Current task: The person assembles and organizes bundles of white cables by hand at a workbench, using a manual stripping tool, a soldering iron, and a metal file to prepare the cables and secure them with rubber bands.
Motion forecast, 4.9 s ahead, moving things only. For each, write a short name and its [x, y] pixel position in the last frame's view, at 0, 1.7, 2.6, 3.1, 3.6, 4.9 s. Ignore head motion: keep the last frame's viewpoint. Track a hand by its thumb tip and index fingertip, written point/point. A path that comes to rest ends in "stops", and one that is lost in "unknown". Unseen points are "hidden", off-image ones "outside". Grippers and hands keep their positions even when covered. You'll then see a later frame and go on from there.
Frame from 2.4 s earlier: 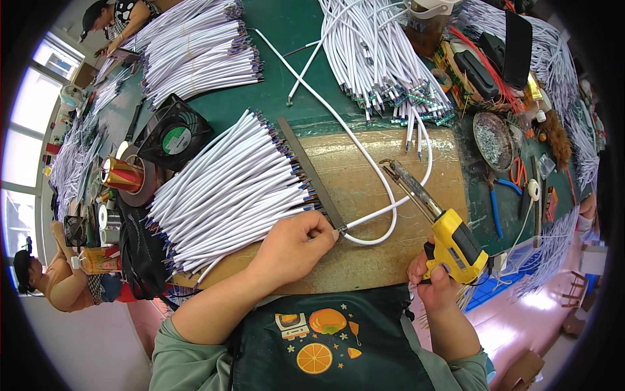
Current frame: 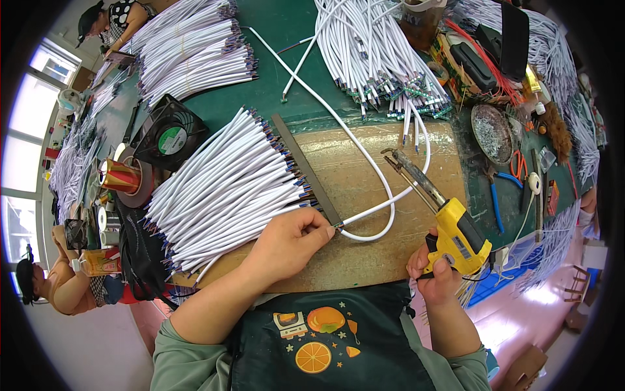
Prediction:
yellow soldering gun: [455, 231] [469, 199] [474, 201] [459, 205] [457, 203] [438, 196]
branched white cable assembly: [374, 168] [102, 325] [131, 350] hidden hidden hidden
long white cable with small circuit board: [314, 41] [314, 41] [314, 41] [314, 41] [314, 41] [318, 68]
right hand: [440, 262]/[430, 226] [459, 221]/[447, 195] [467, 223]/[457, 197] [451, 231]/[440, 204] [443, 232]/[436, 207] [419, 226]/[418, 212]

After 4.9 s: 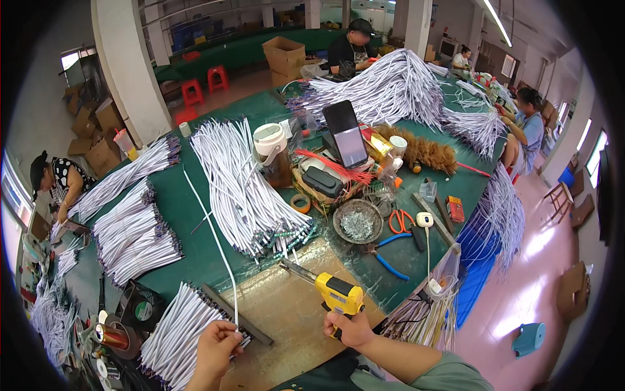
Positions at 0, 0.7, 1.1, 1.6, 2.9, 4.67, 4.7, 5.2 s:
yellow soldering gun: [334, 290] [350, 285] [348, 288] [308, 332] [306, 343] [335, 343] [334, 343] [305, 332]
long white cable with small circuit board: [218, 242] [223, 265] stops
short white cable: hidden hidden hidden [282, 373] [283, 367] outside outside outside
left hand: [239, 335]/[234, 328] [233, 341]/[222, 332] [225, 346]/[219, 346] [278, 383]/[275, 376] [279, 369]/[282, 370] [264, 352]/[261, 348] stops
right hand: [328, 316]/[326, 307] [343, 309]/[338, 294] [342, 311]/[335, 295] [301, 362]/[298, 351] [295, 370]/[295, 361] [325, 374]/[320, 359] [325, 374]/[319, 359] [299, 364]/[285, 340]

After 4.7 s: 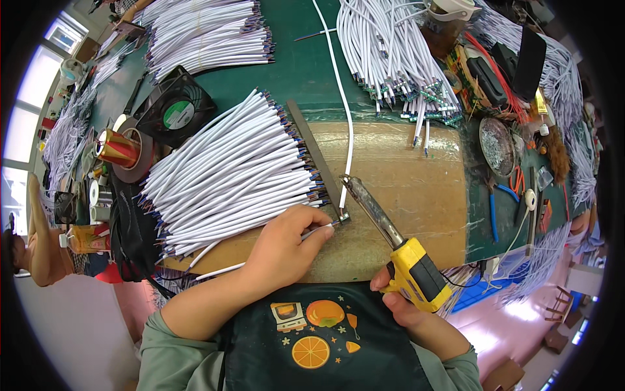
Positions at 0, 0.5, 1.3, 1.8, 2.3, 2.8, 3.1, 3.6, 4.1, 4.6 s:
yellow soldering gun: [412, 264] [407, 236] [399, 216] [421, 282] [416, 286] [416, 285] [418, 286] [438, 248] [407, 246] [429, 268]
long white cable with small circuit board: [342, 93] [342, 93] [341, 90] [341, 91] [341, 91] [341, 91] [341, 91] [342, 107] [372, 131] [382, 142]
short white cable: [236, 267] [213, 275] [319, 226] [318, 224] [319, 224] [319, 224] [319, 224] [243, 269] [311, 219] [309, 222]
left hand: [327, 231]/[324, 223] [331, 226]/[328, 223] [339, 222]/[331, 219] stops
right hand: [377, 297]/[382, 273] [371, 275]/[374, 232] [371, 262]/[376, 209] [395, 310]/[392, 298] [392, 310]/[394, 302] [390, 307]/[392, 305] [395, 309]/[394, 300] [400, 279]/[404, 242] [381, 273]/[384, 243] [386, 287]/[393, 250]

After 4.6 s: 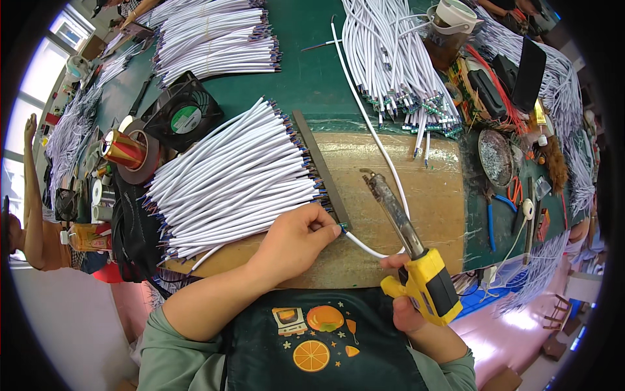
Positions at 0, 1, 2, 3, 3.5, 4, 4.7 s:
yellow soldering gun: [428, 277] [407, 240] [411, 294] [443, 250] [425, 155] [526, 232] [450, 219]
long white cable with small circuit board: [385, 153] [392, 153] [393, 155] [382, 129] [300, 77] [298, 74] [298, 72]
short white cable: [312, 230] [318, 231] hidden [307, 252] [308, 274] [387, 149] [393, 173]
left hand: [337, 230]/[331, 231] [340, 234]/[333, 234] [339, 233]/[334, 232] [333, 261]/[328, 257] [340, 209]/[347, 183] [320, 207]/[312, 189] [333, 195]/[326, 193]
right hand: [386, 294]/[393, 258] [378, 286]/[380, 229] [388, 316]/[390, 314] [435, 277]/[418, 240] [416, 191]/[402, 145] [514, 251]/[503, 208] [435, 245]/[429, 206]

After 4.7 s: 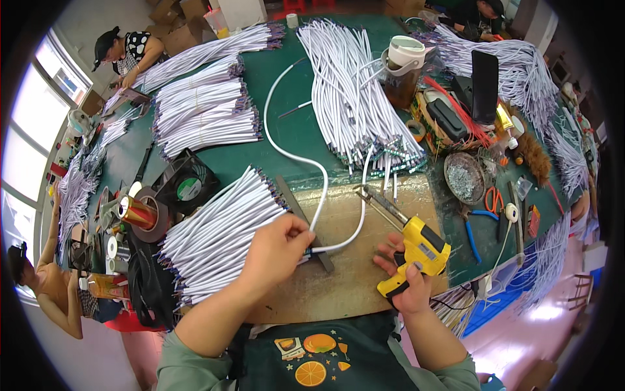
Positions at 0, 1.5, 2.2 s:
yellow soldering gun: [421, 243] [372, 275] [372, 275]
long white cable with small circuit board: [271, 143] [278, 162] [278, 162]
short white cable: hidden [319, 316] [331, 309]
left hand: [314, 241]/[308, 241] [328, 323]/[319, 314] [325, 311]/[324, 313]
right hand: [409, 268]/[402, 236] [347, 307]/[348, 295] [344, 306]/[346, 292]

